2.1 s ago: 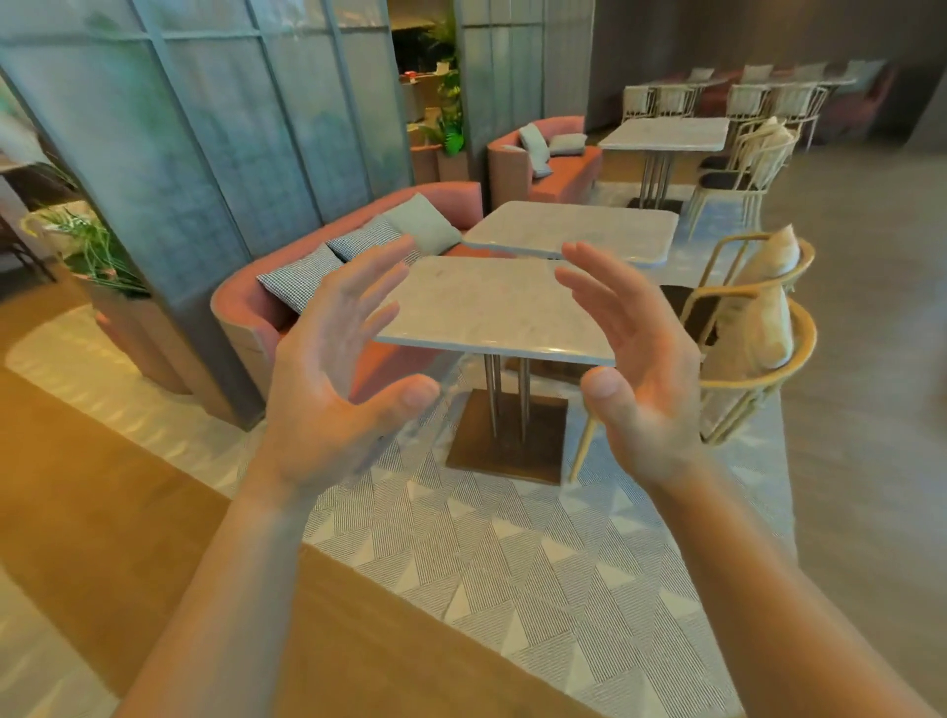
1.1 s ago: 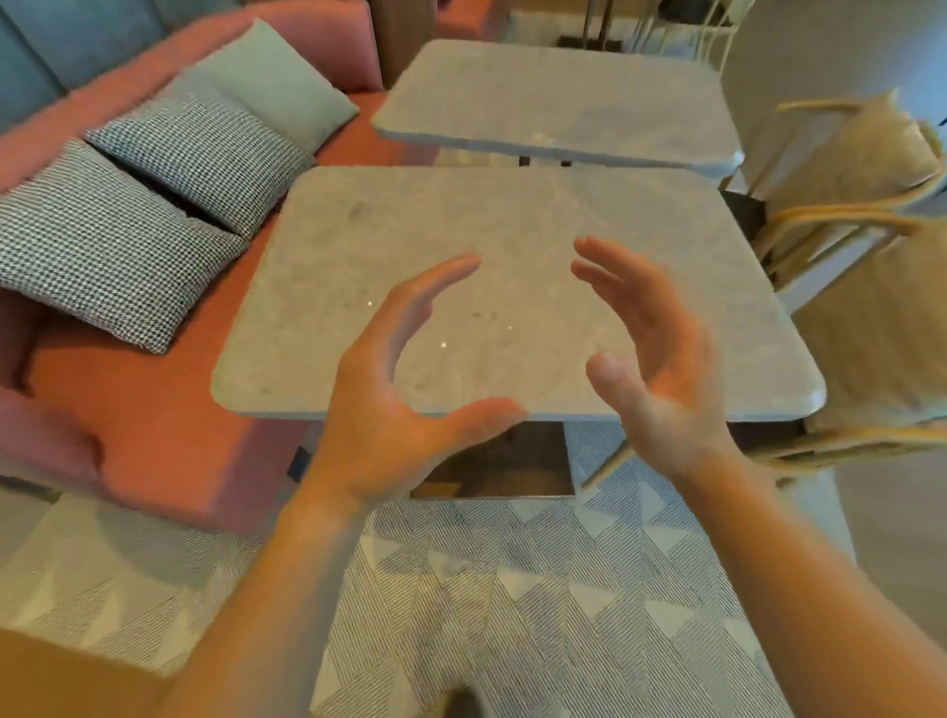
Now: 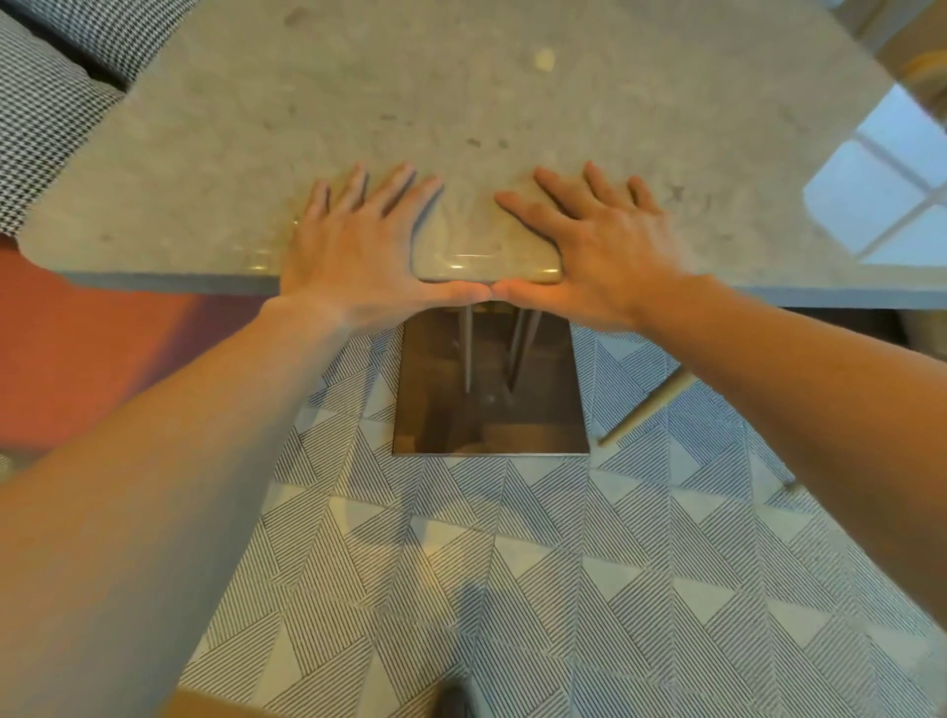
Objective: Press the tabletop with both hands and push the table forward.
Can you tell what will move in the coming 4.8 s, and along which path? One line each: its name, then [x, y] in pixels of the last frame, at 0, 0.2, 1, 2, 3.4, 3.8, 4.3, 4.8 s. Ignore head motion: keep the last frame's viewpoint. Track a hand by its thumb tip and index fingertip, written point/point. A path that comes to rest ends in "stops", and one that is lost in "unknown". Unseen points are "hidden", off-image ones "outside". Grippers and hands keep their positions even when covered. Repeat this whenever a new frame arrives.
grey marble-top pedestal table: [503, 111] [512, 113] [498, 111] [499, 100] [490, 86] [486, 79] [478, 69] [477, 67]
left hand: [501, 286]/[437, 167] [498, 284]/[441, 163] [485, 277]/[435, 159] [440, 240]/[409, 137] [403, 206]/[390, 109] [394, 200]/[384, 106] [380, 186]/[374, 97] [382, 189]/[373, 105]
right hand: [489, 282]/[499, 183] [488, 281]/[500, 181] [481, 276]/[531, 175] [439, 242]/[501, 152] [400, 203]/[475, 133] [396, 198]/[469, 125] [370, 176]/[453, 114] [375, 181]/[456, 113]

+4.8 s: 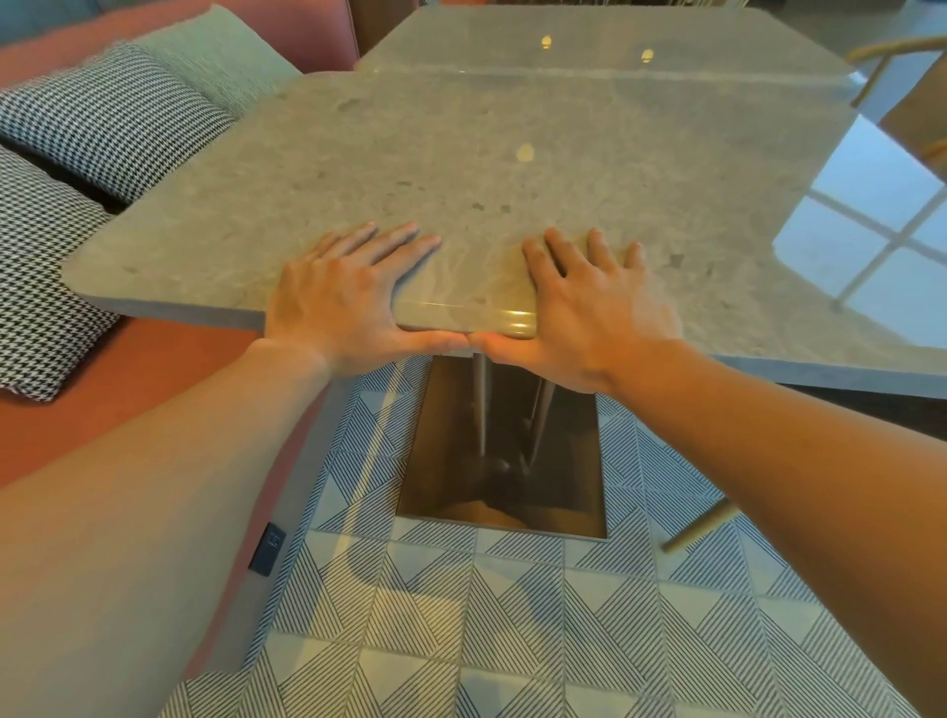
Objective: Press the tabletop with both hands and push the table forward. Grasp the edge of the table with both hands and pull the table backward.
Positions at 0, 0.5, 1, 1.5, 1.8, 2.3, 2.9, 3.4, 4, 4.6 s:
grey marble-top pedestal table: [530, 185] [536, 187] [523, 182] [557, 187] [560, 183] [554, 196] stops
left hand: [472, 340]/[436, 237] [481, 335]/[441, 225] [835, 377]/[800, 230] [873, 386]/[822, 249] [860, 384]/[820, 249] [941, 311]/[843, 237] unknown
right hand: [464, 333]/[530, 239] [475, 334]/[533, 247] [839, 355]/[803, 266] [833, 365]/[811, 263] [836, 362]/[813, 259] outside/[905, 228] unknown

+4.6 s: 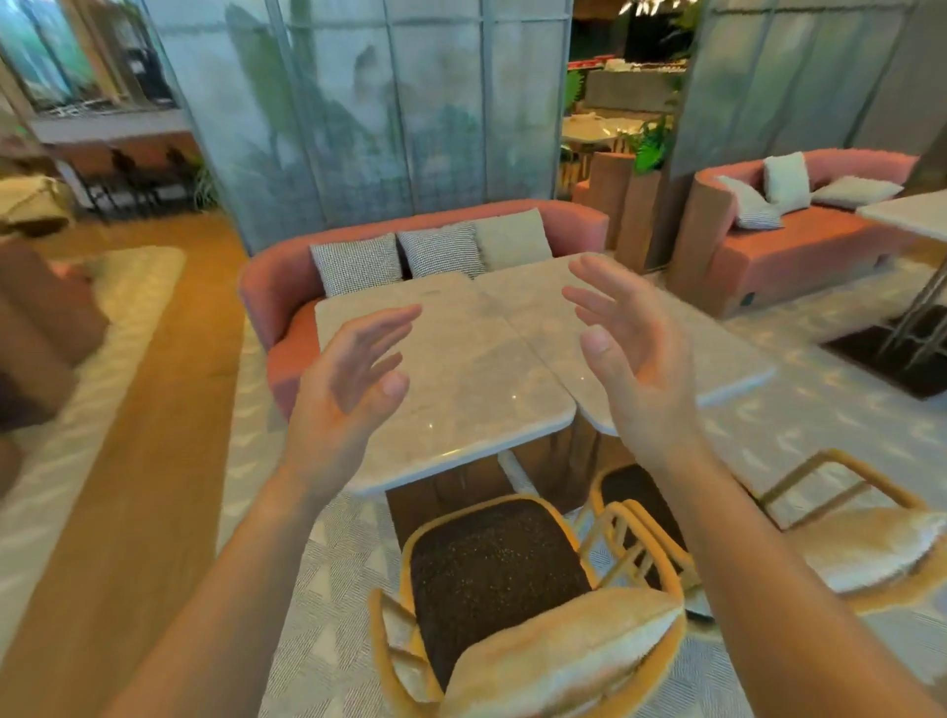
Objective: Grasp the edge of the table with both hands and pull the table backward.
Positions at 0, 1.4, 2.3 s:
left hand: [404, 355]/[413, 308] [429, 450]/[432, 459] [421, 445]/[417, 446]
right hand: [591, 311]/[577, 261] [515, 422]/[507, 433] [522, 412]/[521, 415]

